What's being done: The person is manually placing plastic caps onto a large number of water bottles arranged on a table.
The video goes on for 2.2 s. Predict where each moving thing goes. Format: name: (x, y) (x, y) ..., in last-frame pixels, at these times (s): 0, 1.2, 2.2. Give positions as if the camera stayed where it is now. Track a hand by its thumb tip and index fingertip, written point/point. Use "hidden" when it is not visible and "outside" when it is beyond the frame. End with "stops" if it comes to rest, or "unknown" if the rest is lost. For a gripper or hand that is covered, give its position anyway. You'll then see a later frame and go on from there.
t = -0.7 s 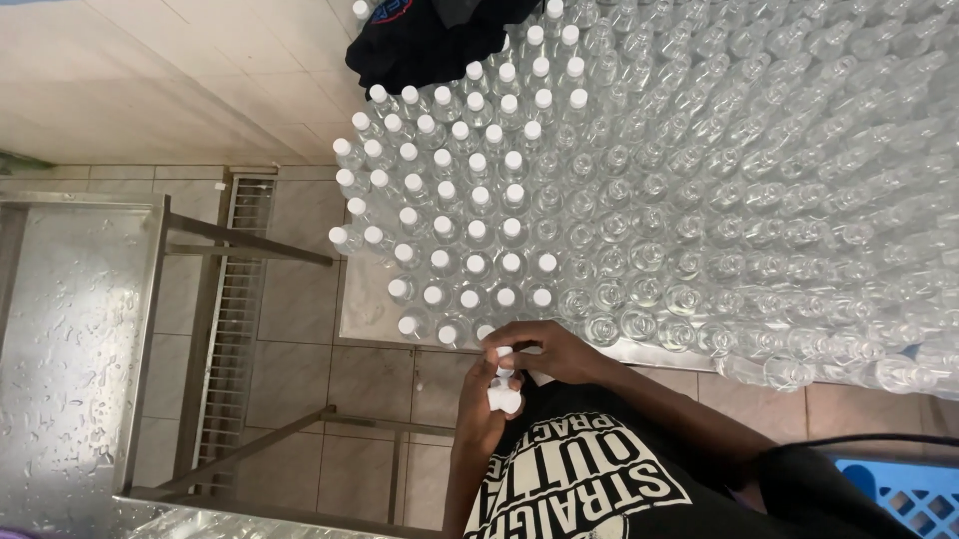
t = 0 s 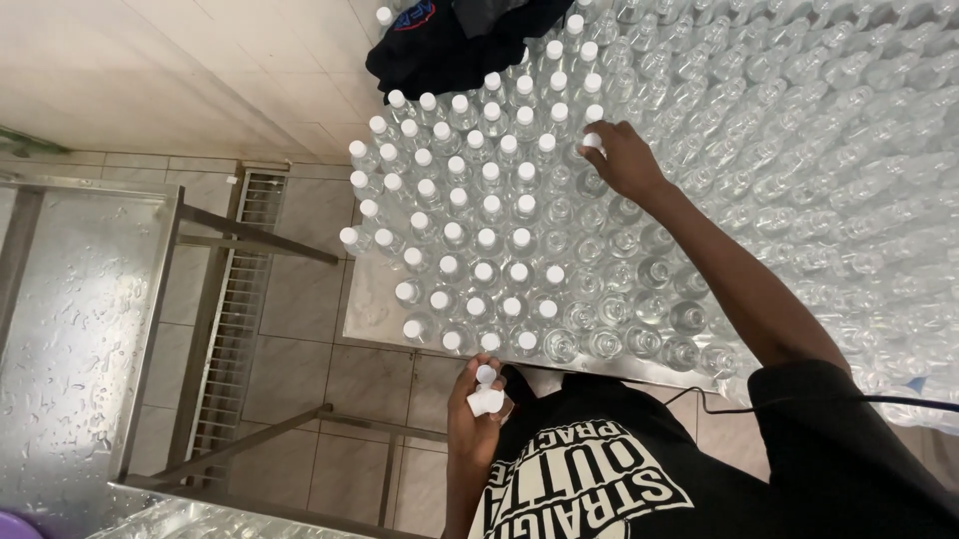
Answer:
white bottle cap: (485, 374) (497, 350) (527, 311)
handful of white bottle caps: (485, 401) (498, 376) (504, 360)
left hand: (475, 363)/(484, 360) (487, 338)/(494, 338) (497, 333)/(491, 341)
right hand: (578, 149)/(585, 135) (571, 142)/(574, 142) (532, 320)/(522, 301)

